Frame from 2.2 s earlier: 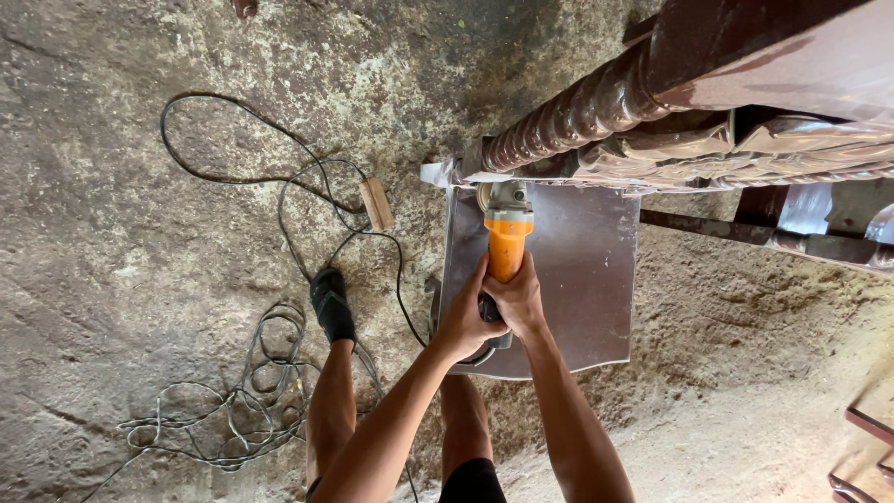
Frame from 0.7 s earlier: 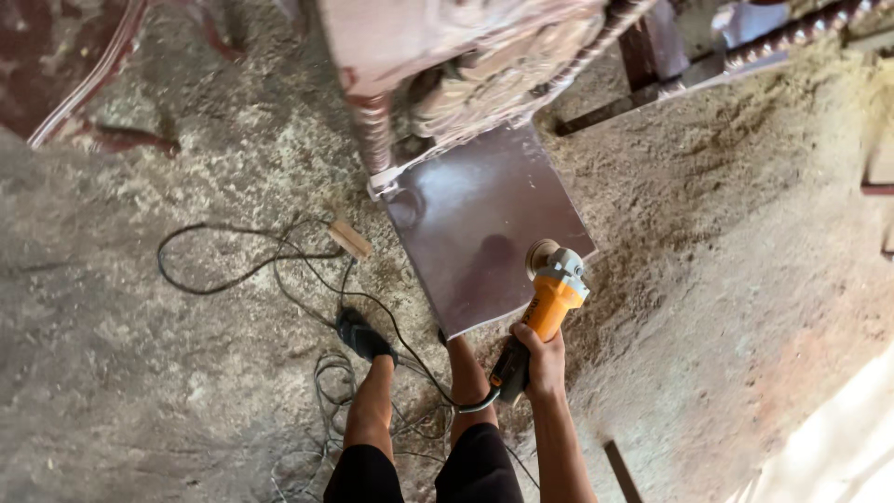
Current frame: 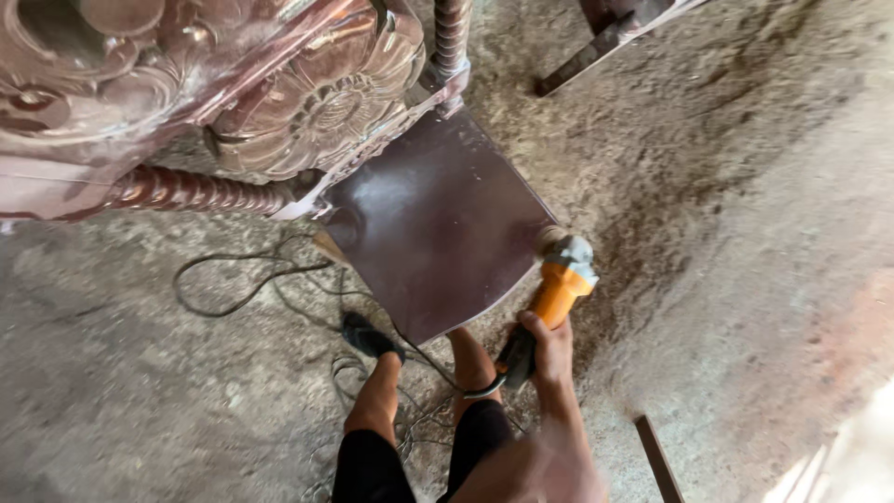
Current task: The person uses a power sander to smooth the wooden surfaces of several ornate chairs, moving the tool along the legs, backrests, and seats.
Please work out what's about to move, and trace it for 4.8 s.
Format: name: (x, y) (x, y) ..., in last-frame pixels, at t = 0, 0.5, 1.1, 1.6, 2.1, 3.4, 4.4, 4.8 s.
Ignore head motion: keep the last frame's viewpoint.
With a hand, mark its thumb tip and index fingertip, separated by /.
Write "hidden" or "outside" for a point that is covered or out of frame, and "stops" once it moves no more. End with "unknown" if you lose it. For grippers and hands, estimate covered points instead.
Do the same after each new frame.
orange power sander: (555, 298) (608, 277) (575, 264) (459, 192) (448, 162) (441, 161) (458, 171) (463, 163)
left hand: (585, 405)/(594, 388) (748, 317)/(749, 308) (517, 325)/(521, 313) (403, 261)/(419, 227) (413, 228)/(411, 181) (404, 224)/(406, 181) (410, 224)/(422, 164) (418, 224)/(432, 167)
right hand: (522, 316)/(531, 307) (576, 317)/(578, 309) (547, 281)/(548, 273) (430, 199)/(452, 194) (420, 165)/(444, 170) (414, 160)/(440, 167) (429, 168)/(441, 168) (440, 169)/(434, 169)

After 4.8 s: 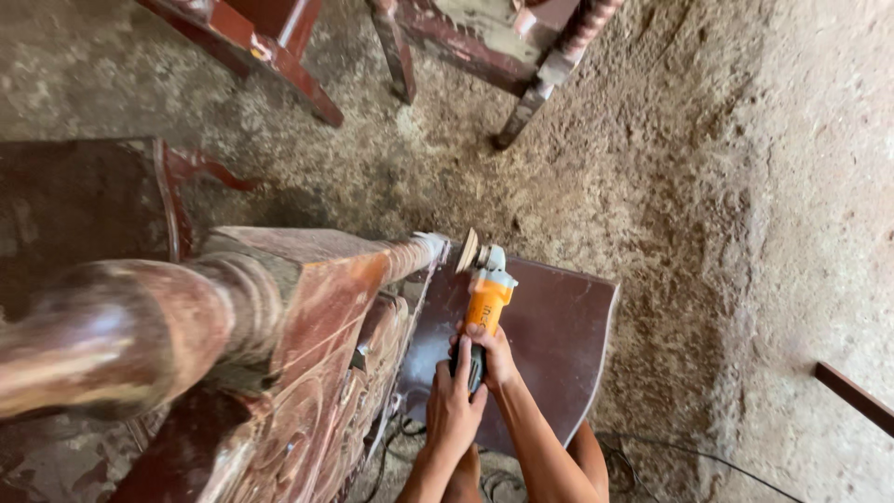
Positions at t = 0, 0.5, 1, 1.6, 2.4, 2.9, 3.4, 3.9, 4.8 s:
orange power sander: (485, 307) (476, 306) (476, 305) (473, 322) (472, 307) (464, 305) (466, 317) (462, 312) (464, 310)
left hand: (483, 388)/(463, 336) (482, 382)/(460, 334) (486, 383)/(461, 335) (482, 405)/(456, 356) (484, 388)/(452, 333) (477, 387)/(449, 327) (478, 398)/(450, 339) (476, 392)/(449, 333) (477, 391)/(452, 332)
right hand: (470, 327)/(464, 323) (468, 324)/(458, 322) (468, 325)/(458, 324) (464, 344)/(456, 342) (450, 335)/(471, 318) (444, 328)/(469, 310) stops

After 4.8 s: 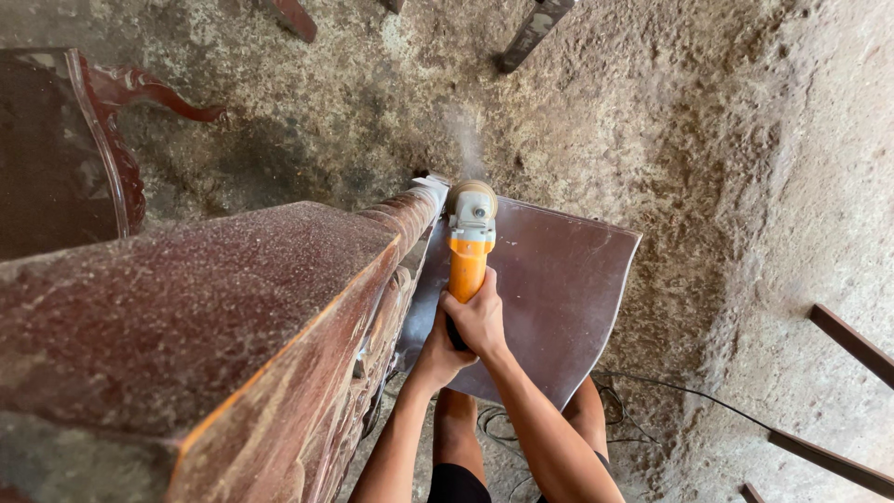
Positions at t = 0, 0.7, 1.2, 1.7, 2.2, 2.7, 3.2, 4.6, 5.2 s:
orange power sander: (468, 265) (470, 267) (472, 261) (466, 273) (472, 280) (475, 269) (476, 262) (499, 279) (489, 273)
left hand: (482, 354)/(454, 289) (486, 355)/(459, 290) (486, 349)/(460, 284) (484, 359)/(456, 297) (488, 365)/(461, 304) (494, 357)/(464, 295) (498, 348)/(466, 289) (520, 291)/(502, 277) (512, 284)/(493, 269)
right hand: (446, 291)/(474, 269) (448, 291)/(477, 268) (449, 285)/(479, 263) (445, 297)/(473, 275) (450, 305)/(479, 280) (452, 295)/(482, 270) (456, 289)/(484, 265) (509, 311)/(508, 274) (502, 303)/(501, 269)

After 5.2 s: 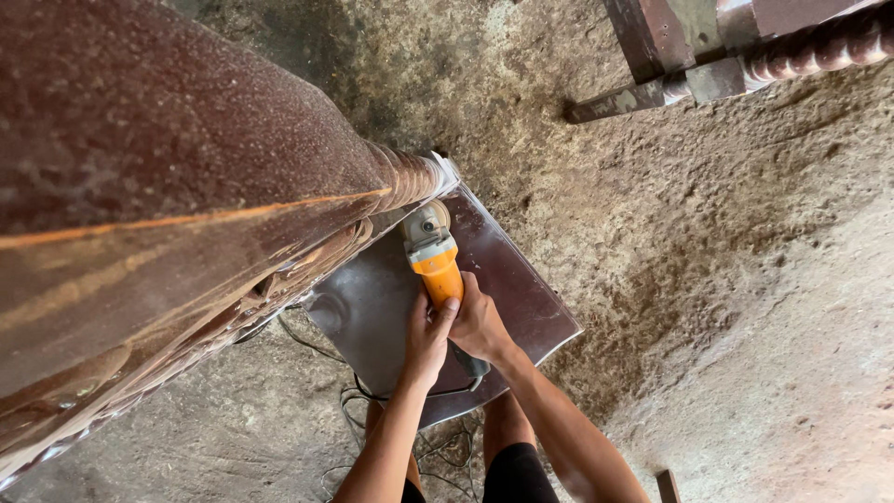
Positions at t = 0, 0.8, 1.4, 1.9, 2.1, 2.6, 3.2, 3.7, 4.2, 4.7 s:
orange power sander: (440, 277) (436, 269) (434, 267) (435, 266) (436, 266) (440, 285) (499, 302) (460, 297) (443, 283) (439, 276)
left hand: (453, 299)/(446, 275) (448, 293)/(436, 268) (445, 291)/(433, 266) (447, 290)/(431, 266) (448, 290)/(432, 265) (437, 312)/(431, 288) (497, 405)/(500, 377) (485, 399)/(454, 355) (479, 375)/(432, 328) (472, 357)/(423, 317)
right hand: (434, 310)/(453, 281) (431, 306)/(448, 273) (431, 304)/(447, 273) (431, 303)/(448, 273) (432, 303)/(448, 272) (433, 322)/(452, 285) (473, 336)/(493, 310) (447, 333)/(467, 299) (433, 321)/(453, 284) (429, 316)/(451, 275)

